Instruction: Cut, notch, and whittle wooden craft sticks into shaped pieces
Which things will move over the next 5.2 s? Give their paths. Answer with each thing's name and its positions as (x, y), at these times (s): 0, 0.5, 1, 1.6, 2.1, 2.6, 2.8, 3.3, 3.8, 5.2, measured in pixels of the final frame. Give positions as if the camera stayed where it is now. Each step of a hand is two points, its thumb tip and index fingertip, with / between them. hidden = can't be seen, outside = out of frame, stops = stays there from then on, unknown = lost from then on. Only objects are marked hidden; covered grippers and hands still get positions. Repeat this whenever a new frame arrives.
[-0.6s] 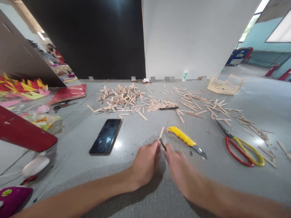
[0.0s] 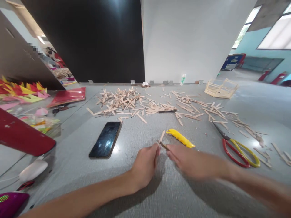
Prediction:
notched wooden craft stick: (160, 142) (158, 140) (160, 141) (159, 138) (160, 143) (161, 146) (163, 152) (166, 152) stops
thin metal needle file: (166, 148) (165, 148) (164, 148) (167, 142) (169, 147) (171, 152) (171, 154) (173, 152) (174, 151) (176, 154)
left hand: (165, 157)/(162, 151) (163, 154)/(160, 153) (159, 152)/(158, 158) (164, 143)/(163, 148) (169, 149)/(167, 143) (172, 153)/(165, 150) (174, 154)/(164, 152) (176, 155)/(165, 152) (177, 156)/(166, 153) (176, 158)/(168, 153)

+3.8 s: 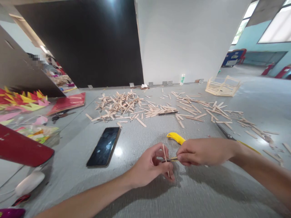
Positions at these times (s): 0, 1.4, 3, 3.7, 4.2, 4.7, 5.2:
notched wooden craft stick: (166, 160) (167, 160) (181, 151) (185, 159) (182, 156) stops
thin metal needle file: (175, 159) (178, 161) hidden (211, 149) (211, 149) (212, 150) (210, 148)
left hand: (178, 165)/(166, 161) (177, 167)/(168, 160) (174, 146)/(181, 147) (172, 152)/(179, 145) (170, 149)/(179, 144) (173, 151)/(180, 146) (172, 150)/(180, 147)

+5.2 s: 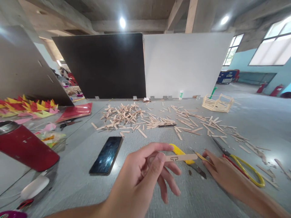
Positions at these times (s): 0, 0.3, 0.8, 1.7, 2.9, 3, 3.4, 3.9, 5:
notched wooden craft stick: (175, 158) (175, 157) (173, 184) (172, 178) (173, 176) (173, 176) (174, 177) (174, 176) (173, 175)
thin metal needle file: (205, 160) (204, 160) (200, 154) hidden (206, 162) stops
yellow utility knife: (188, 161) (188, 161) (188, 161) (195, 150) (192, 167) (191, 166) (187, 166) (187, 165) (188, 168)
left hand: (168, 152)/(174, 152) (169, 151)/(174, 152) (171, 173)/(169, 183) (159, 177)/(169, 171) (174, 203)/(180, 178) (173, 204)/(180, 179) (173, 203)/(179, 178) (171, 204)/(179, 180) (171, 201)/(178, 178)
right hand: (202, 158)/(202, 162) (201, 159)/(202, 162) (205, 157)/(202, 162) (185, 149)/(184, 150) (176, 167)/(180, 177) (175, 166)/(180, 176) (174, 167)/(177, 175) (175, 166)/(177, 176) (173, 169)/(176, 177)

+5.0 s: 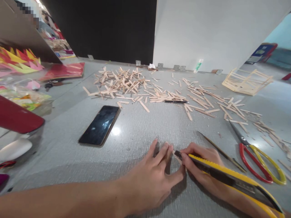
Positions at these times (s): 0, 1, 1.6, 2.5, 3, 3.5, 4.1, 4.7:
yellow utility knife: (228, 177) (228, 177) (224, 183) (223, 191) (231, 186) (229, 176) (227, 171) (230, 182)
left hand: (172, 185)/(184, 164) (172, 184)/(184, 164) (171, 184)/(187, 168) (169, 179)/(185, 169) (169, 182)/(183, 170) (169, 182)/(183, 170) (167, 180)/(184, 172) (164, 179)/(182, 175)
right hand: (181, 154)/(182, 162) (181, 154)/(182, 162) (180, 155)/(185, 167) (184, 160)/(186, 170) (186, 157)/(193, 171) (182, 152)/(186, 166) (179, 151)/(188, 165) (180, 154)/(192, 169)

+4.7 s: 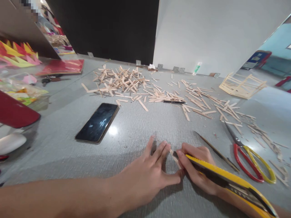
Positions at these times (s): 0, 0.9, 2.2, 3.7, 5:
yellow utility knife: (224, 179) (224, 180) (221, 168) (222, 181) (222, 171)
right hand: (177, 152)/(188, 166) (178, 154)/(189, 168) (176, 148)/(182, 162) (178, 153)/(187, 166) (175, 148)/(184, 162)

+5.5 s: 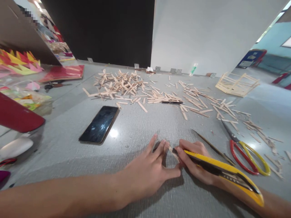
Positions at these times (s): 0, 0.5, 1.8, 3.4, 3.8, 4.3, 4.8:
notched wooden craft stick: (174, 155) (175, 155) (175, 156) (167, 159) (166, 157) stops
thin metal needle file: (213, 148) (213, 148) (213, 148) (213, 148) (209, 141) (185, 159) (182, 160)
yellow utility knife: (219, 169) (228, 167) (213, 160) (225, 134) (225, 125) stops
left hand: (166, 172)/(178, 168) (165, 175)/(177, 168) (165, 175)/(178, 166) (152, 169)/(160, 165) (160, 151)/(157, 160) stops
right hand: (176, 148)/(184, 162) (177, 146)/(187, 162) (174, 145)/(182, 158) (215, 118)/(207, 119) (206, 140)/(210, 145) (194, 166)/(179, 156) (196, 168)/(179, 157)

